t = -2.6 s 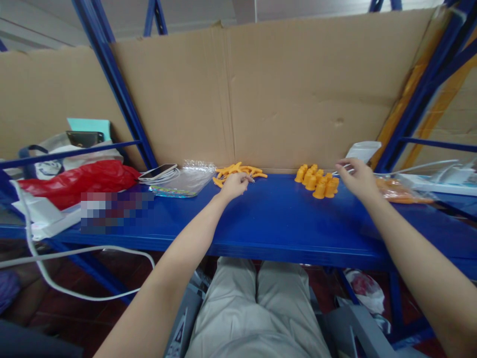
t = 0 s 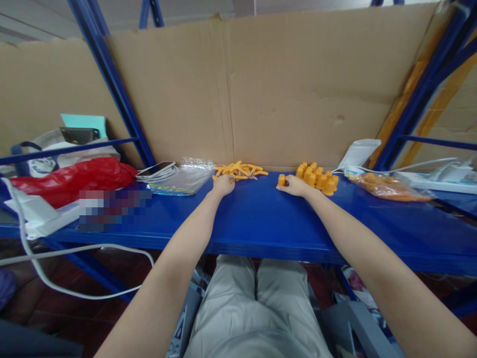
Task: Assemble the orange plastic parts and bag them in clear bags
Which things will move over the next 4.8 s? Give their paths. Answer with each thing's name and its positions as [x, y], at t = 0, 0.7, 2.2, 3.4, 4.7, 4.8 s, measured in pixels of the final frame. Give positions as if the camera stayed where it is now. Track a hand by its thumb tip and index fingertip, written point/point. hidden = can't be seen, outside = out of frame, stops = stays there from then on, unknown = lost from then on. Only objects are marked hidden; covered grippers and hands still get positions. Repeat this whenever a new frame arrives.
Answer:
orange bell-shaped plastic sleeve: [282, 181] [282, 181] [283, 180] [279, 183] [270, 182] [272, 182]
orange T-handle corkscrew: hidden [235, 177] [255, 188] [254, 186] [254, 181] [255, 181]
left hand: [233, 182]/[235, 179] [233, 179]/[236, 175] [247, 190]/[250, 186] [247, 190]/[248, 190] [248, 190]/[250, 177] [249, 190]/[251, 178]
right hand: [277, 187]/[282, 188] [278, 187]/[281, 188] [280, 185]/[282, 183] [282, 186]/[277, 180] [271, 178]/[272, 181] [273, 174]/[274, 182]

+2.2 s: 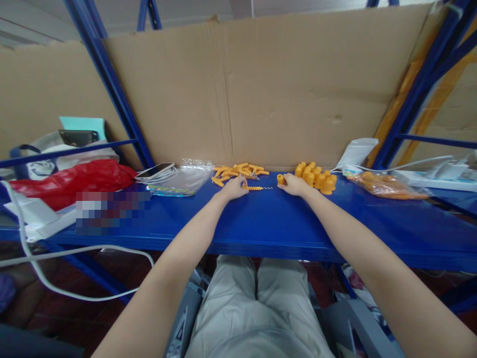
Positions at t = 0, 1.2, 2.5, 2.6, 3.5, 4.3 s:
orange bell-shaped plastic sleeve: [281, 180] [277, 183] [269, 182] stops
right hand: [278, 185]/[280, 183] [281, 186]/[276, 180] [269, 178]/[271, 181] [271, 175]/[272, 182] [269, 178]/[273, 187] [268, 177]/[274, 189]

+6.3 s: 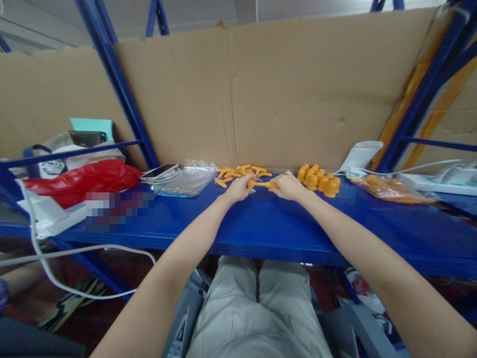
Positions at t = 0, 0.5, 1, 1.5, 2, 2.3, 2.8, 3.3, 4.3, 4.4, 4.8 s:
orange bell-shaped plastic sleeve: [275, 185] [276, 187] [275, 184] [276, 188] [278, 188] [278, 188] [275, 185] [289, 183] [297, 181] stops
orange T-handle corkscrew: [259, 184] [261, 184] [261, 184] [264, 186] [267, 185] [268, 185] [261, 183] [279, 181] [288, 176] stops
left hand: [253, 192]/[255, 181] [252, 189]/[258, 179] [257, 190]/[260, 183] [260, 192]/[262, 183] [261, 189]/[265, 182] [261, 188]/[266, 181] [253, 185]/[259, 177] [251, 188]/[252, 174] [250, 188]/[255, 186] stops
right hand: [269, 189]/[272, 188] [268, 190]/[273, 194] [276, 184]/[276, 183] [277, 189]/[277, 188] [278, 193]/[278, 193] [280, 196]/[281, 201] [273, 191]/[271, 184] [286, 187]/[288, 181] [290, 185]/[293, 178] [290, 185]/[294, 178] [305, 168]/[304, 172]

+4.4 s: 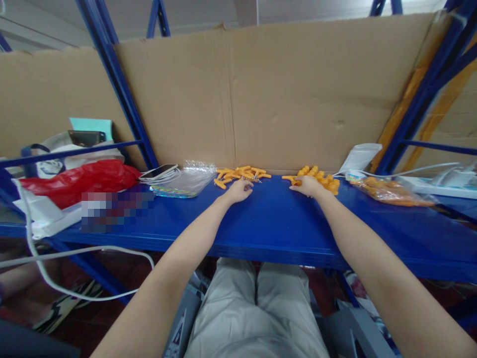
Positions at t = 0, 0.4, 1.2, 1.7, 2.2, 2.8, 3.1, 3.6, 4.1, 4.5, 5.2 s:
orange bell-shaped plastic sleeve: hidden [309, 186] [307, 181] [300, 175] [283, 190] [280, 187] stops
left hand: [249, 190]/[254, 188] [250, 190]/[254, 186] [250, 189]/[254, 186] [250, 190]/[254, 187] [250, 190]/[254, 187] [250, 189]/[254, 187] [250, 189]/[254, 186] [250, 190]/[254, 186] [250, 190]/[255, 187] [251, 190]/[256, 185] [253, 178]/[257, 178]
right hand: [289, 187]/[293, 180] [304, 170]/[303, 174] [304, 184]/[306, 175] [294, 175]/[295, 164] [282, 188]/[278, 174] [282, 181]/[278, 171] [282, 180]/[278, 172] [282, 182]/[278, 175] [280, 192]/[276, 179] stops

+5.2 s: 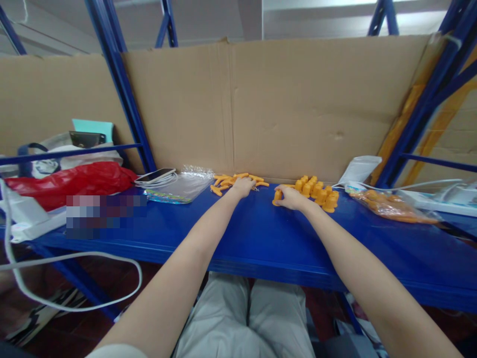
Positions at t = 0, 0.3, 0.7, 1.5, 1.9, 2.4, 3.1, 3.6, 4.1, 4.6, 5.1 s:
orange T-handle corkscrew: hidden hidden hidden [252, 180] [257, 179] [256, 188] [257, 200] [247, 194] [253, 199] [251, 197] [256, 197]
left hand: [250, 186]/[255, 186] [250, 179]/[250, 180] [246, 186]/[254, 183] [253, 186]/[255, 188] [252, 173]/[254, 175] [257, 170]/[256, 171] [264, 206]/[258, 208] [247, 194]/[247, 190] [246, 199]/[249, 200] [246, 199]/[247, 200] [254, 201]/[254, 197]
right hand: [276, 202]/[273, 190] [276, 202]/[274, 190] [276, 202]/[273, 190] [277, 202]/[274, 190] [277, 202]/[273, 191] [276, 201]/[274, 190] [275, 202]/[274, 191] [274, 201]/[271, 193] [274, 202]/[266, 197] [281, 201]/[273, 197] [273, 202]/[263, 196]

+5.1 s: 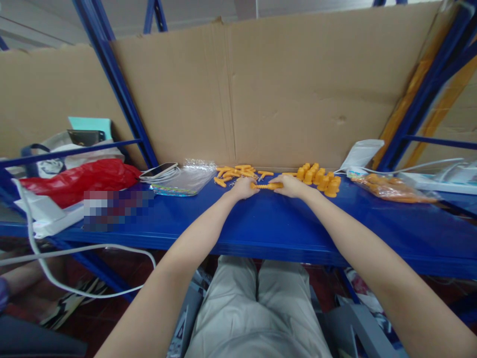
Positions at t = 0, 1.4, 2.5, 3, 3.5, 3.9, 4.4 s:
right hand: [276, 190]/[266, 185] [274, 186]/[276, 183] [273, 190]/[269, 186] [275, 189]/[274, 186] [278, 178]/[277, 180] [273, 180]/[273, 183] [278, 183]/[277, 185]

